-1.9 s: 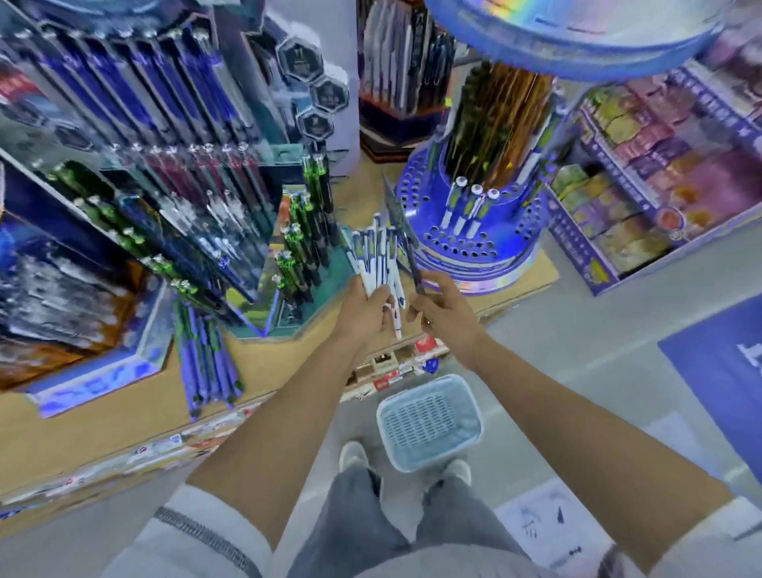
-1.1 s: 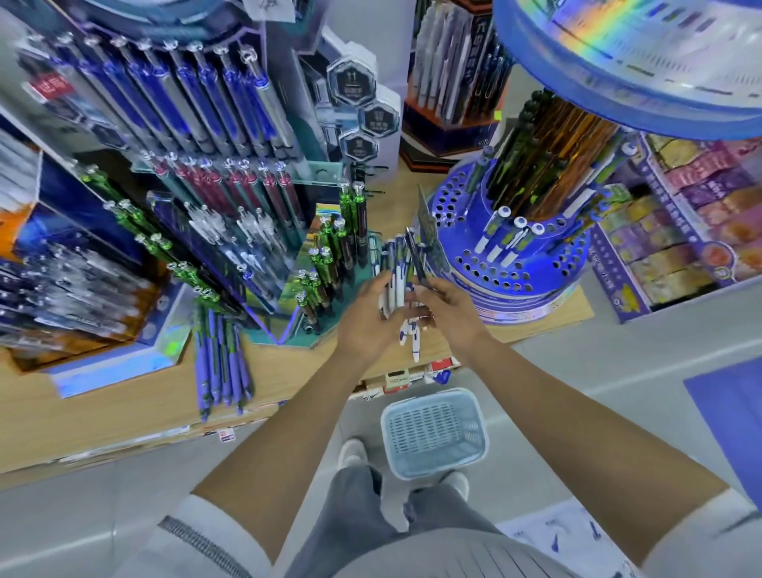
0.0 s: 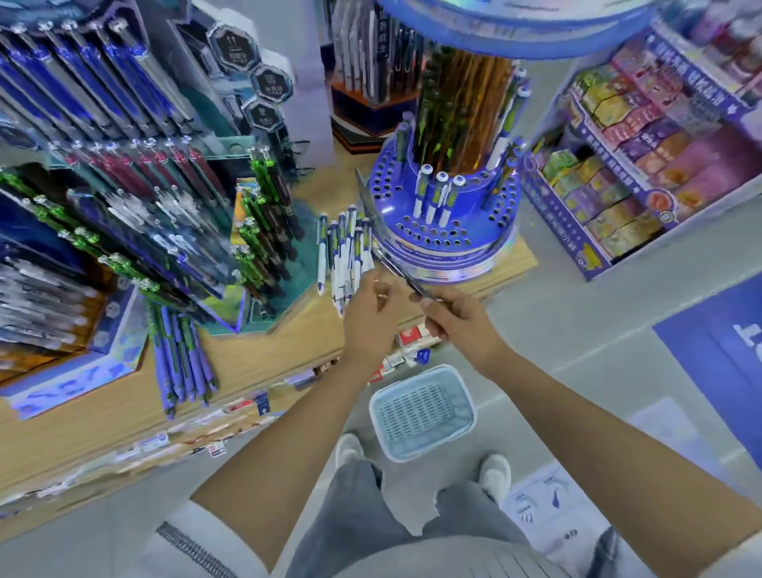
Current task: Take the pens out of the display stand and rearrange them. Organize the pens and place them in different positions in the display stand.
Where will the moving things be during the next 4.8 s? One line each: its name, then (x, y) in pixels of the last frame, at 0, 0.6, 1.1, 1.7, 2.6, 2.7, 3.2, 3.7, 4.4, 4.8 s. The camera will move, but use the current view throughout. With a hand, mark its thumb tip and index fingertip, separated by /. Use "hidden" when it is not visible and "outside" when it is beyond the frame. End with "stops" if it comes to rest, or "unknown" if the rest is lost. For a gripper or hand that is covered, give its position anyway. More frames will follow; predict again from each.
black pen: (401, 272) (661, 273) (611, 152) (536, 49) (386, 36) (383, 43) (382, 48) hidden hidden hidden
left hand: (398, 282)/(393, 274) (622, 287)/(584, 268) (590, 208)/(557, 192) (530, 45)/(535, 51) (424, 45)/(392, 43) (420, 46)/(390, 46) (419, 50)/(396, 56) (514, 110)/(503, 118) outside outside
right hand: (423, 302)/(412, 302) (679, 294)/(667, 300) (623, 163)/(625, 168) (554, 53)/(551, 58) (389, 33)/(392, 34) (382, 37)/(383, 42) (384, 49)/(375, 46) (495, 90)/(496, 92) (697, 343)/(693, 360) outside

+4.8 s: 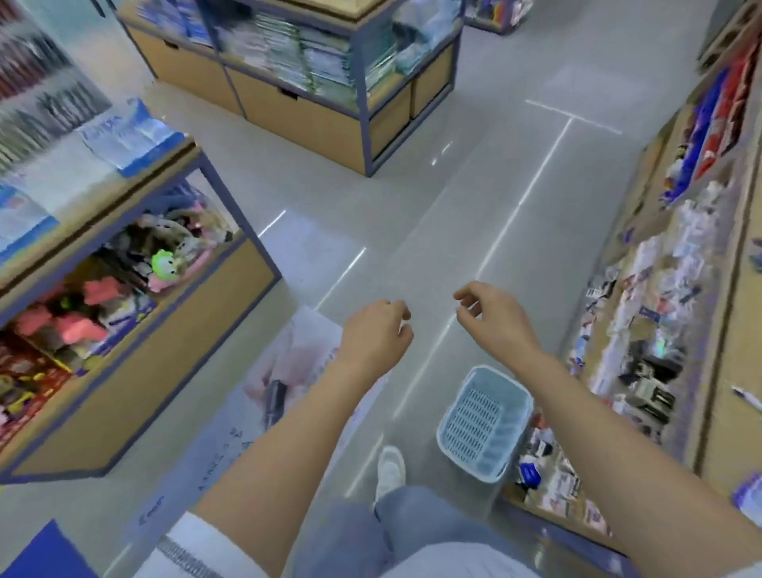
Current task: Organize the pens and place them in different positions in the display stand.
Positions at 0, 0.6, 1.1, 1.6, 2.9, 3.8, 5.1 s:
left hand: (404, 320)/(405, 310) (510, 115)/(513, 118) (694, 84)/(709, 82) outside outside outside outside
right hand: (460, 308)/(454, 299) (557, 125)/(557, 120) (731, 106)/(743, 102) outside outside outside outside

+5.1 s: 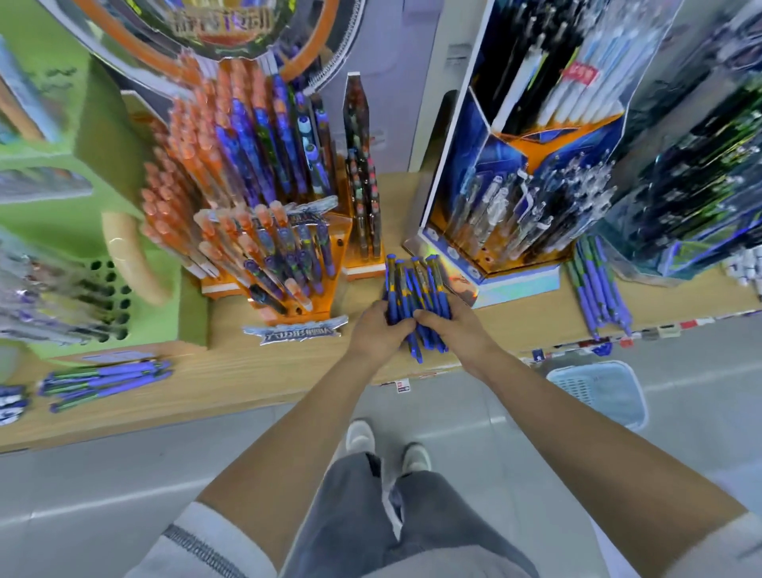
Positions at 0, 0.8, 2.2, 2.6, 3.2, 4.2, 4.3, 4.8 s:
bunch of purple-green pens: (107, 381) (107, 381) (107, 381) (107, 381) (97, 390) (92, 406) (105, 414) (283, 443)
white pen: hidden hidden hidden hidden (70, 384) hidden hidden (283, 461)
left hand: (420, 319)/(409, 319) (396, 335)/(387, 311) (322, 381)/(329, 363) (186, 440)/(176, 398) (59, 444)/(58, 399) (88, 409)/(111, 414) (101, 409)/(120, 413) (292, 425)/(298, 433)
right hand: (416, 313)/(420, 304) (426, 333)/(429, 301) (367, 354)/(351, 345) (224, 417)/(213, 391) (125, 413)/(120, 373) (81, 441)/(87, 432) (73, 448)/(104, 434) (293, 456)/(296, 446)

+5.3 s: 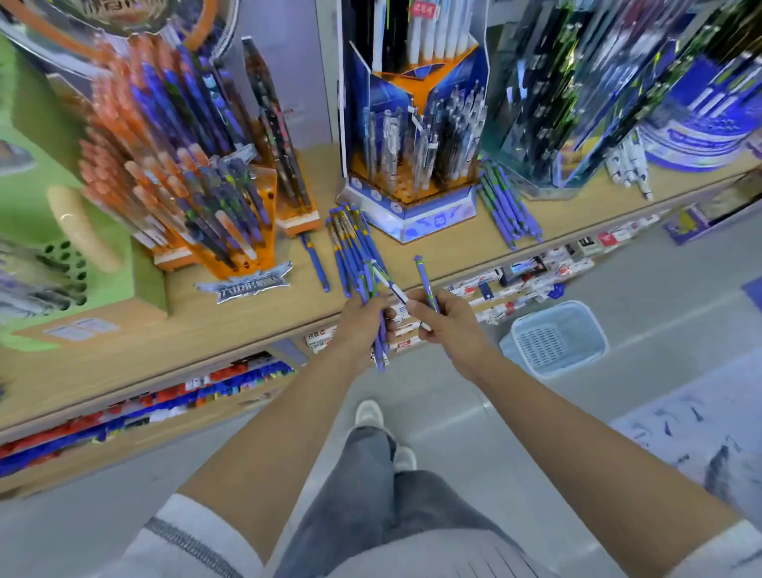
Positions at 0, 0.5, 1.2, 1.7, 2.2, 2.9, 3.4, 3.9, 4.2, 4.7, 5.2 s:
bunch of purple-green pens: (376, 319) (438, 266) (492, 211) (492, 205) (489, 208) hidden hidden hidden hidden hidden hidden
white pen: (400, 296) (475, 240) (546, 185) (524, 184) (519, 185) (517, 193) (498, 197) (499, 197) (535, 185) (677, 181) (656, 125)
purple-green pen: (430, 294) (503, 261) (569, 200) (553, 201) (545, 202) (547, 209) (528, 204) hidden hidden hidden hidden
left hand: (387, 301)/(390, 307) (452, 258)/(452, 259) (507, 207)/(489, 203) (491, 213)/(502, 206) (491, 203)/(480, 204) (518, 195)/(517, 206) (498, 200)/(504, 205) (497, 199)/(501, 200) (530, 189)/(532, 196) (644, 207)/(627, 194) (628, 200)/(603, 181)
right hand: (408, 306)/(409, 301) (481, 266)/(480, 253) (555, 207)/(548, 204) (535, 205)/(528, 201) (524, 211)/(522, 203) (526, 218)/(519, 208) (522, 194)/(516, 179) (513, 185)/(512, 183) (538, 213)/(541, 197) (674, 211)/(683, 198) (652, 140)/(655, 136)

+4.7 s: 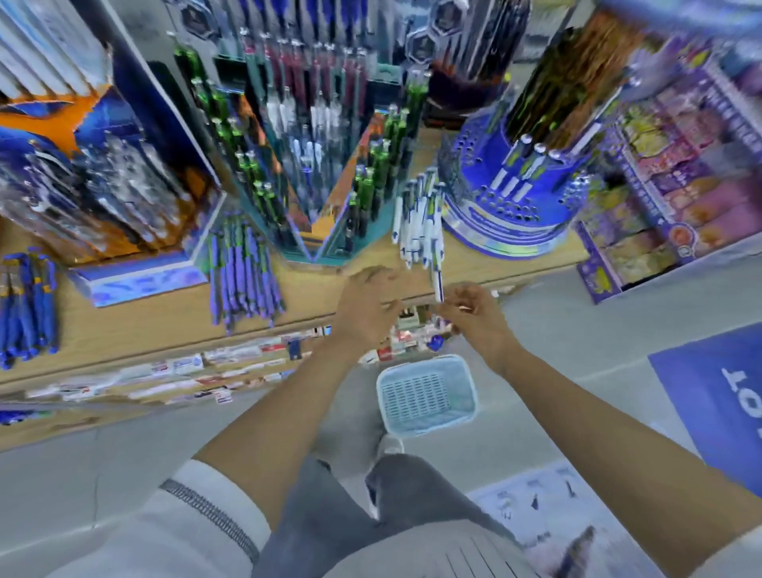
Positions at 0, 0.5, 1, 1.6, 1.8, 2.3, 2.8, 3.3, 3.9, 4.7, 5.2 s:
white pen: (437, 277) (445, 201) (437, 207) hidden hidden hidden hidden hidden hidden hidden hidden
left hand: (397, 302)/(394, 280) (404, 284)/(390, 255) (396, 283)/(393, 260) (207, 368)/(187, 326) (147, 384)/(148, 349) outside outside outside outside outside outside
right hand: (436, 310)/(443, 298) (439, 218)/(448, 212) (425, 227)/(435, 211) (319, 321)/(315, 301) (200, 324)/(187, 315) outside outside outside outside outside outside

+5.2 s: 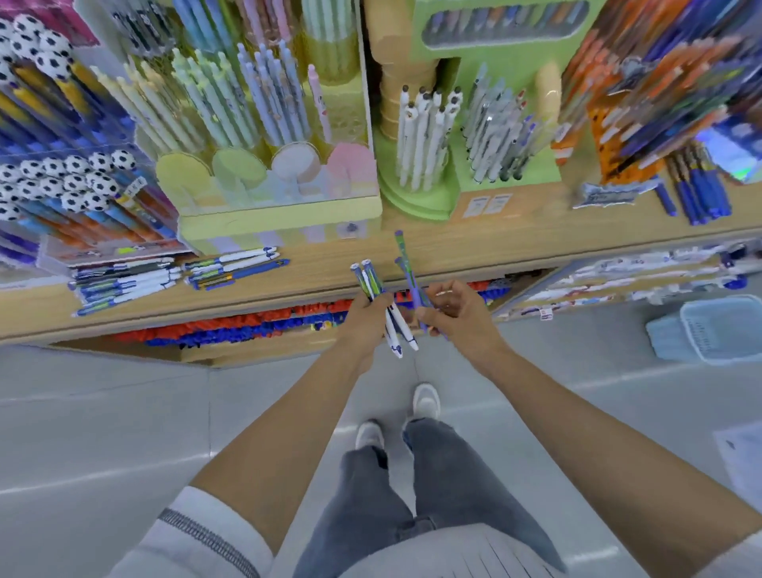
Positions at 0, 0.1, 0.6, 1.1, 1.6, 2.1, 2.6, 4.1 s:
bunch of white pens: (383, 307) (408, 308) (609, 328) outside outside outside outside outside
few purple-green pens: (411, 280) (438, 295) (657, 339) outside outside outside outside hidden
left hand: (389, 298)/(392, 307) (416, 298)/(414, 309) (654, 313)/(637, 336) outside outside outside outside outside
right hand: (415, 312)/(427, 298) (440, 327)/(454, 312) (659, 362)/(681, 352) outside outside outside outside outside

